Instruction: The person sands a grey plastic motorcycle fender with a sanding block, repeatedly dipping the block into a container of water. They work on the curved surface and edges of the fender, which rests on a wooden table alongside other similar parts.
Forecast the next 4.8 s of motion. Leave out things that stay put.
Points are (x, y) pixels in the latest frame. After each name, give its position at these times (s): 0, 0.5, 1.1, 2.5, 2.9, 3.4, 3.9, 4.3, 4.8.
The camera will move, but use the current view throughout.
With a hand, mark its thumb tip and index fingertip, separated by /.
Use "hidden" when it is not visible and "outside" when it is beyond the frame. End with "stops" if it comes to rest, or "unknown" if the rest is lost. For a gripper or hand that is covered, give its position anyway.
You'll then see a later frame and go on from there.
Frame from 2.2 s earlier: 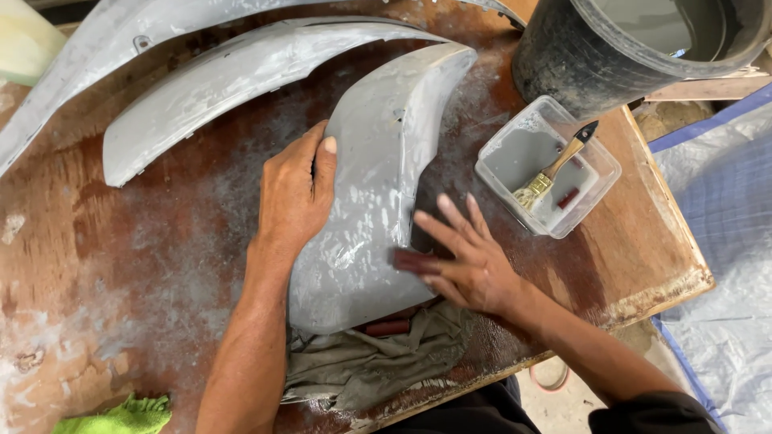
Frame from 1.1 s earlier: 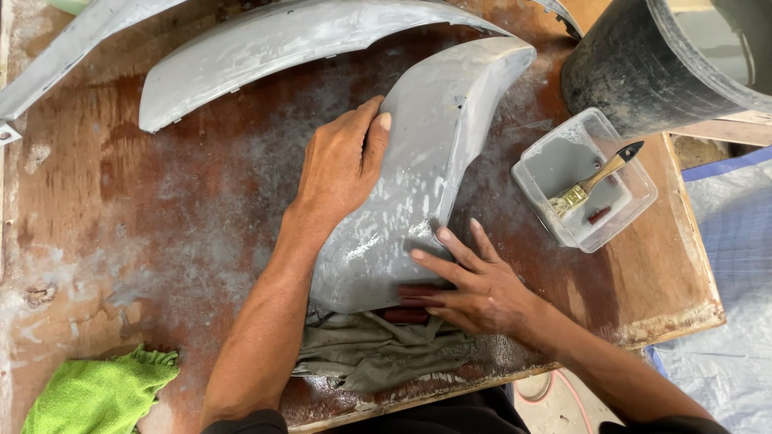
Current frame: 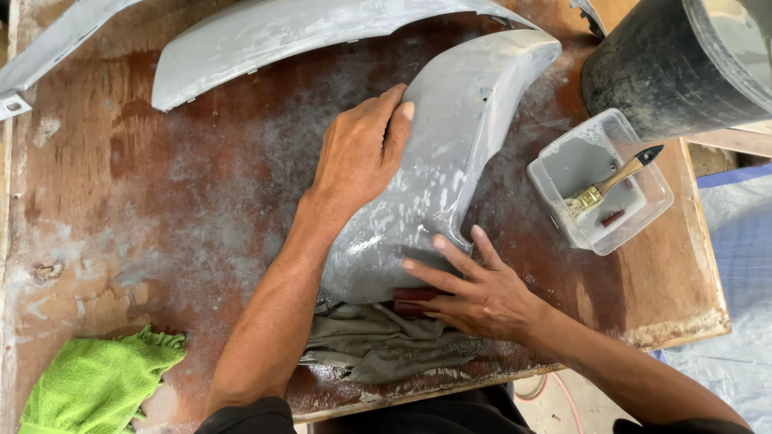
dark red sanding block: (417, 298) (420, 248) (423, 234) (433, 196) (433, 201) (448, 177) (434, 207) (428, 243) (445, 202)
right hand: (439, 309)/(419, 299) (427, 265)/(412, 247) (424, 247)/(411, 233) (435, 212)/(432, 199) (435, 214)/(429, 200) (452, 189)/(435, 175) (434, 219)/(418, 205) (435, 260)/(427, 250) (448, 217)/(432, 204)

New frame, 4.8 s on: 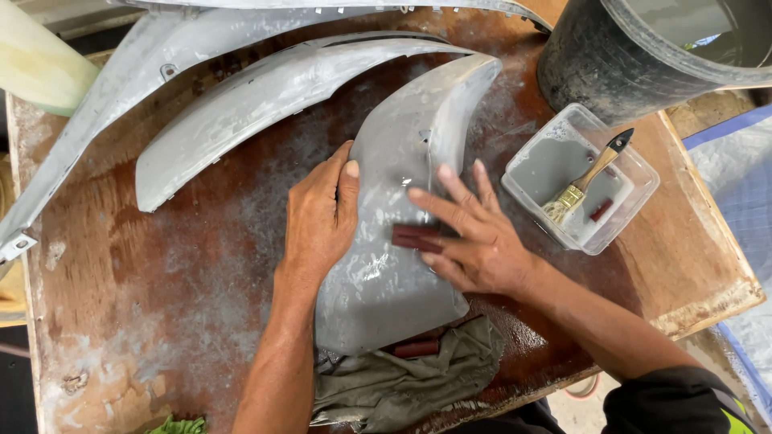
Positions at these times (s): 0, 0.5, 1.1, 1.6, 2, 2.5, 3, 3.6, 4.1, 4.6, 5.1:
dark red sanding block: (416, 237) (417, 184) (413, 163) (403, 160) (407, 133) (439, 85) (447, 83) (429, 130) (422, 178) (426, 222) (558, 159)
left hand: (356, 165)/(349, 145) (358, 165)/(352, 144) (357, 162)/(353, 139) (357, 162)/(354, 140) (352, 161)/(355, 138) (354, 161)/(356, 138) (351, 158)/(354, 136) (351, 158)/(354, 136) (352, 161)/(355, 136) (354, 162)/(357, 138) (473, 220)/(472, 167)
right hand: (421, 252)/(406, 242) (421, 197)/(401, 182) (414, 181)/(392, 154) (409, 181)/(398, 167) (407, 150)/(413, 159) (439, 104)/(445, 129) (442, 99)/(445, 127) (433, 143)/(436, 161) (427, 193)/(420, 190) (434, 243)/(422, 238) (554, 178)/(558, 198)

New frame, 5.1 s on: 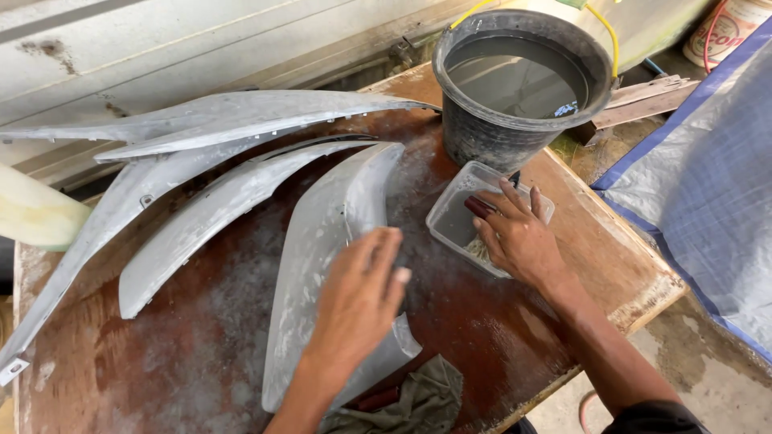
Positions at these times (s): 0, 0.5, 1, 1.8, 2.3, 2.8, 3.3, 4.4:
dark red sanding block: (480, 209) (477, 219) (480, 212) (474, 211) (474, 217) (475, 217) (474, 208) (350, 291)
left hand: (403, 270)/(394, 228) (484, 244)/(471, 229) (486, 245)/(469, 232) (486, 241)/(468, 239) (489, 242)/(467, 243) (487, 240)/(468, 242) (470, 244)/(461, 223) (276, 274)/(294, 263)
right hand: (479, 224)/(491, 240) (483, 234)/(487, 230) (489, 238)/(486, 222) (483, 238)/(486, 230) (484, 237)/(484, 232) (485, 237)/(485, 232) (469, 228)/(485, 231) (356, 303)/(338, 291)

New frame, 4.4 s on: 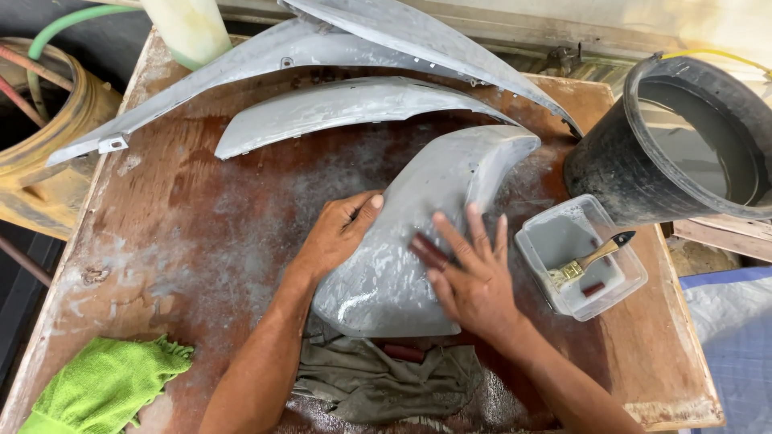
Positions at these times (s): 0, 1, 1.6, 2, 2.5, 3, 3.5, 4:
dark red sanding block: (429, 253) (408, 268) (373, 302) (393, 265) (378, 268) (358, 284) (349, 293) (336, 301)
right hand: (432, 268)/(416, 248) (407, 282)/(389, 255) (377, 320)/(356, 296) (390, 280)/(377, 253) (372, 285)/(364, 259) (360, 302)/(350, 278) (352, 308)/(339, 284) (339, 323)/(334, 299)

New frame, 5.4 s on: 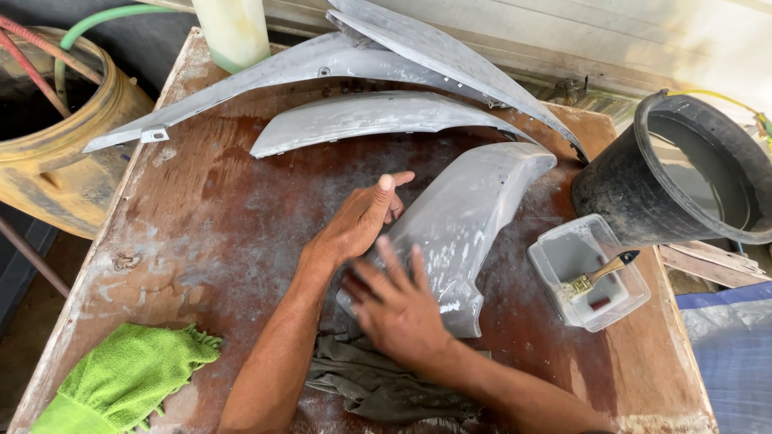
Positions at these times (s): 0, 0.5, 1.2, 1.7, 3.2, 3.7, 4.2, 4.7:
dark red sanding block: (358, 287) (391, 251) (449, 206) (431, 277) (438, 263) (427, 265) (419, 263) (433, 235)
left hand: (379, 180)/(407, 186) (381, 181)/(410, 185) (397, 187)/(416, 207) (414, 209)/(400, 229) (406, 206)/(401, 232) (392, 204)/(410, 212) stops
right hand: (352, 307)/(342, 277) (391, 266)/(393, 260) (446, 218)/(449, 227) (432, 293)/(424, 277) (439, 275)/(436, 270) (433, 282)/(414, 259) (425, 278)/(410, 259) (435, 251)/(425, 235)

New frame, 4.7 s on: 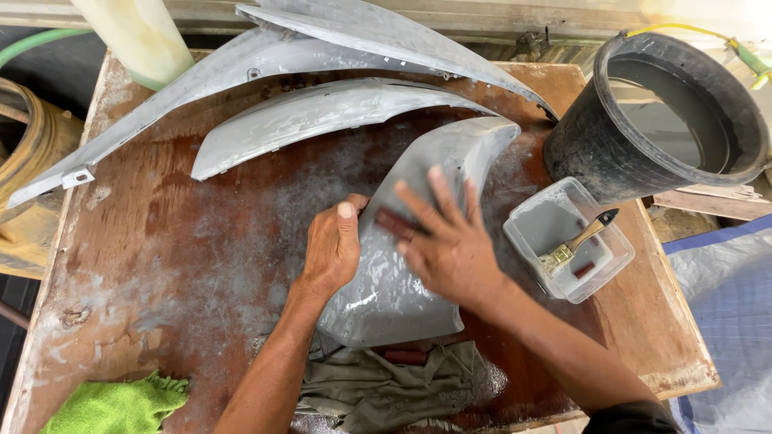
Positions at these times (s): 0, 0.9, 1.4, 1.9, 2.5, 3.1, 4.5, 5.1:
dark red sanding block: (397, 225) (451, 144) (445, 163) (450, 145) (433, 157) (453, 171) (434, 276) (442, 310)
left hand: (339, 207)/(372, 207) (341, 208)/(377, 210) (343, 208)/(380, 211) (344, 207)/(379, 208) (344, 205)/(380, 207) (369, 205)/(380, 216) (359, 204)/(379, 209) (358, 205)/(378, 207)
right hand: (399, 243)/(389, 226) (454, 160)/(455, 172) (448, 176)/(448, 182) (453, 155)/(449, 167) (435, 173)/(437, 182) (457, 189)/(453, 196) (440, 294)/(434, 286) (451, 328)/(444, 318)

